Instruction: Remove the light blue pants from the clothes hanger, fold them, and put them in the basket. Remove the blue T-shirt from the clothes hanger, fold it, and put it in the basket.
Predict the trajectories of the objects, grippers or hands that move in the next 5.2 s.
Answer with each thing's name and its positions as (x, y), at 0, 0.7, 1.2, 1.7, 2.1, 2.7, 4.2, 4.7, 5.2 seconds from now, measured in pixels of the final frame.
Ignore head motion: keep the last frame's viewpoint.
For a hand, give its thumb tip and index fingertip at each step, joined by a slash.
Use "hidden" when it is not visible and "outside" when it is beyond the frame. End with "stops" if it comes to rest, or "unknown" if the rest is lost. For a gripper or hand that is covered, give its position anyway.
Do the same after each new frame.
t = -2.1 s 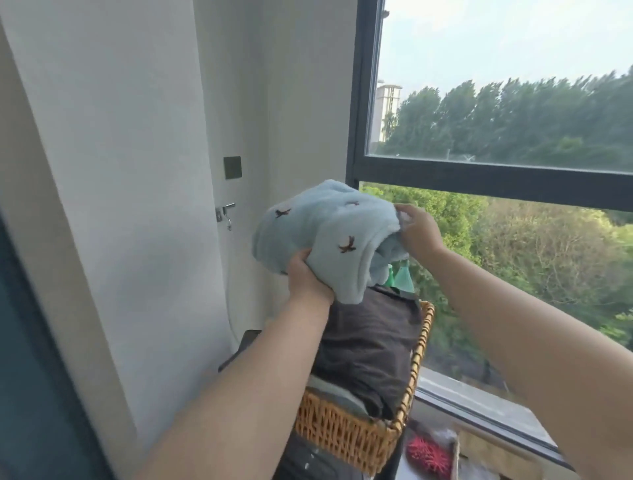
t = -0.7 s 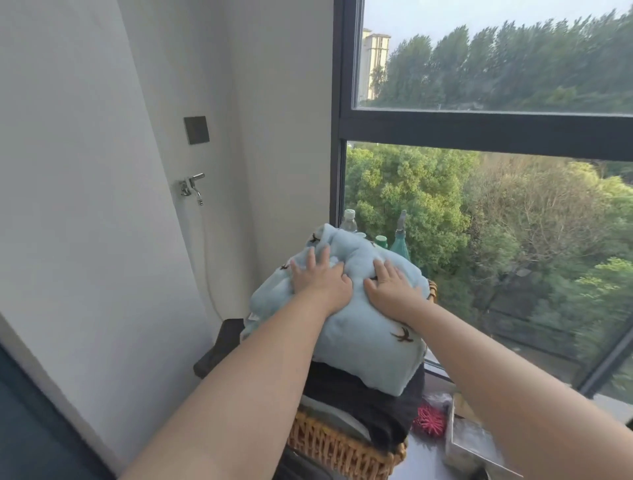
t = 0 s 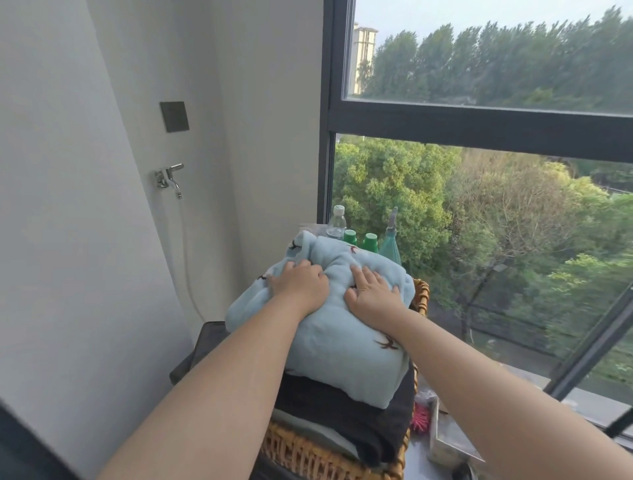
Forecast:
light blue fleece pants: (329, 315) (333, 323) (341, 314) (341, 314) (326, 324) (341, 305) hidden hidden hidden
left hand: (317, 271)/(318, 276) (334, 275)/(334, 259) (318, 260)/(314, 276) (326, 259)/(326, 246) (302, 282)/(305, 266) (314, 252)/(312, 232) unknown
right hand: (349, 287)/(352, 261) (355, 294)/(358, 271) (366, 273)/(365, 249) (364, 275)/(366, 253) (340, 292)/(345, 266) (377, 263)/(384, 242) unknown

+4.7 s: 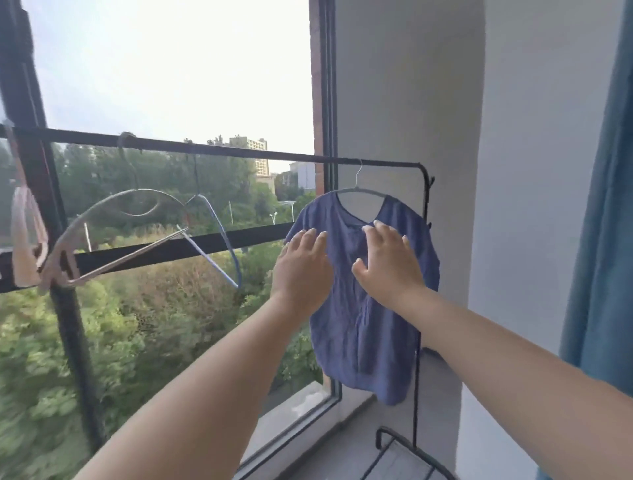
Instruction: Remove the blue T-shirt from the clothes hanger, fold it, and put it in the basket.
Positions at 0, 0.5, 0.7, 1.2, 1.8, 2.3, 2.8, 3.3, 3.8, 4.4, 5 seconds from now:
blue T-shirt: (360, 302) (368, 278) (373, 271) (382, 258) (372, 274) (328, 330) (315, 346) (324, 356) (337, 363) (318, 371) (321, 368)
gray clothes hanger: (357, 191) (361, 188) (363, 189) (361, 185) (342, 201) (316, 237) (302, 258) (298, 263) (314, 277) (309, 281) (303, 279)
left hand: (324, 256)/(320, 228) (338, 214)/(332, 198) (337, 209)/(333, 195) (343, 199)/(333, 186) (317, 209)/(306, 203) (290, 245)/(289, 259) (271, 270)/(275, 281) (263, 281)/(262, 298) (280, 289)/(278, 300) (279, 293)/(275, 304) (263, 296)/(265, 309)
right hand: (357, 257)/(365, 225) (376, 211)/(383, 193) (381, 199)/(385, 185) (376, 190)/(375, 191) (356, 202)/(367, 207) (349, 240)/(347, 244) (358, 263)/(356, 267) (363, 269)/(360, 266) (366, 273)/(358, 277) (346, 286)/(352, 287) (360, 293)/(358, 294)

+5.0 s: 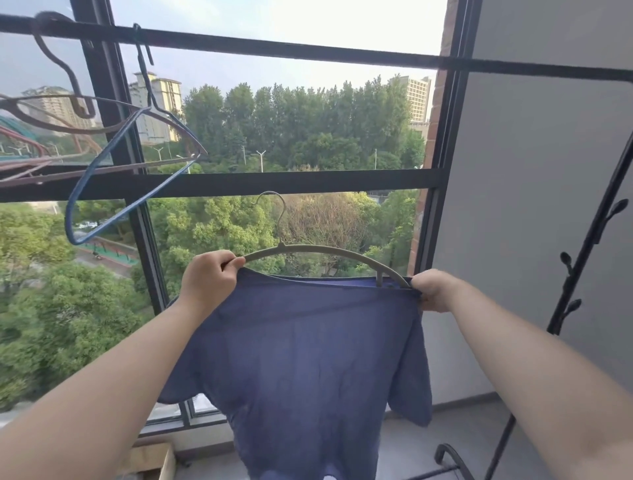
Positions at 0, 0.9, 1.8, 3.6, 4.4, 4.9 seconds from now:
blue T-shirt: (307, 371) (305, 384) (247, 359) (248, 309) (212, 396) outside
gray clothes hanger: (293, 249) (306, 227) (299, 231) (300, 107) (299, 116) (299, 116)
left hand: (237, 258)/(234, 275) (255, 249)/(251, 271) (248, 238)/(246, 260) (212, 162)/(225, 174) (179, 234)/(197, 240) outside
right hand: (409, 289)/(401, 290) (373, 294)/(364, 299) (346, 234)/(353, 242) (336, 107)/(333, 116) (239, 357)/(249, 355) (79, 368)/(67, 378)

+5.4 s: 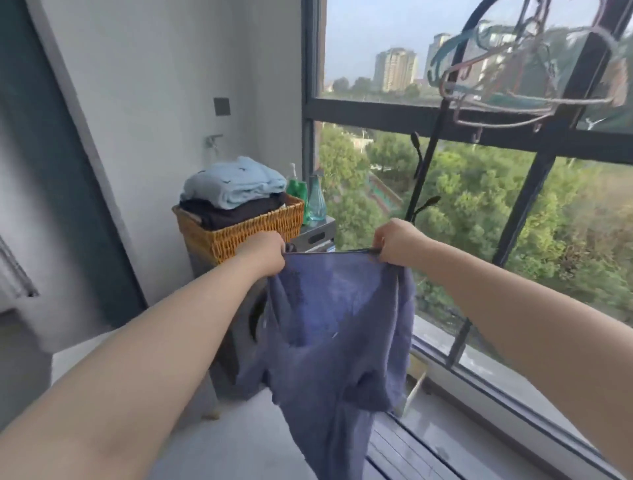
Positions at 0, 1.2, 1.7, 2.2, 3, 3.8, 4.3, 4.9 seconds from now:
blue T-shirt: (334, 351) (199, 262) (119, 296) (69, 300) (124, 336) (133, 365) (125, 367) (133, 371)
left hand: (271, 257)/(279, 264) (166, 220)/(155, 236) (72, 251)/(68, 255) (66, 281)/(68, 286) (102, 300)/(105, 305) (125, 357)/(125, 344) (105, 358)/(108, 348) (81, 337)/(68, 342)
right hand: (381, 257)/(378, 254) (201, 208)/(224, 215) (154, 244)/(167, 246) (106, 271)/(112, 268) (158, 292)/(158, 293) (135, 358)/(147, 344) stops

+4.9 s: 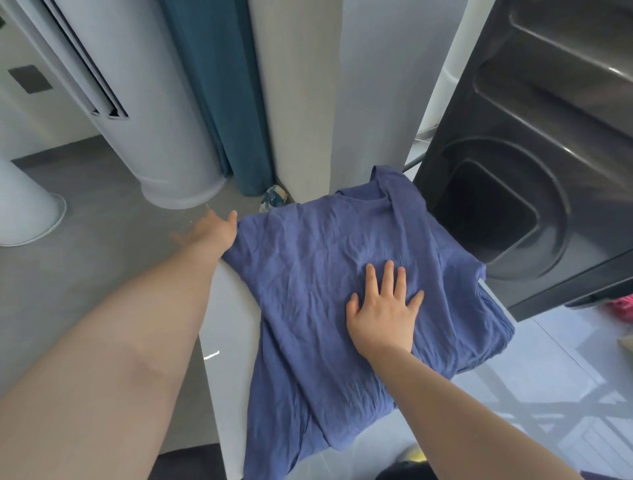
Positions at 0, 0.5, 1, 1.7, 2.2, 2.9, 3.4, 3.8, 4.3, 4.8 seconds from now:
blue T-shirt: (346, 312) (353, 307) (363, 310) (375, 308) (376, 300) (375, 305) (372, 302) (367, 296) (363, 278) (367, 247)
left hand: (230, 215)/(204, 218) (293, 208)/(304, 192) (345, 258)/(335, 227) (369, 270)/(358, 236) (368, 269)/(357, 236) (348, 262)/(338, 232) (352, 245)/(342, 235) (299, 191)/(279, 203) (292, 173)/(293, 176) (297, 117)/(298, 121)
right hand: (356, 291)/(373, 260) (363, 290)/(380, 262) (382, 290)/(387, 274) (446, 251)/(443, 263) (473, 226)/(468, 232) (441, 220)/(447, 203) (414, 206)/(412, 209) (400, 184)/(404, 193) (405, 167)/(403, 170) (430, 122)/(422, 114)

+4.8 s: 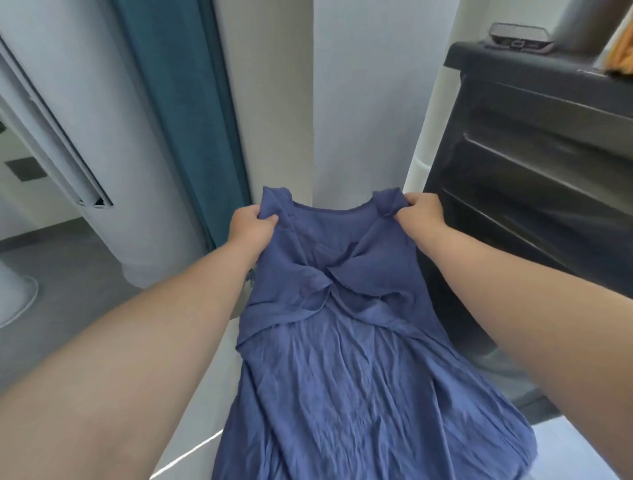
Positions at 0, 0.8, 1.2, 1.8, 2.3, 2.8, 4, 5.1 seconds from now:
blue T-shirt: (351, 351) (360, 424) (357, 414) (358, 426) outside outside (418, 332) (400, 453)
left hand: (273, 217)/(275, 221) (267, 307)/(280, 298) (282, 327)/(273, 307) (316, 301)/(305, 304) (322, 314)/(335, 332) (325, 371)/(350, 359) (373, 140)/(356, 128) outside/(347, 476)
right hand: (404, 219)/(396, 213) (435, 300)/(428, 306) (411, 310)/(399, 285) (407, 288)/(415, 294) (393, 317)/(352, 344) (395, 357)/(377, 359) (508, 105)/(505, 115) outside/(485, 461)

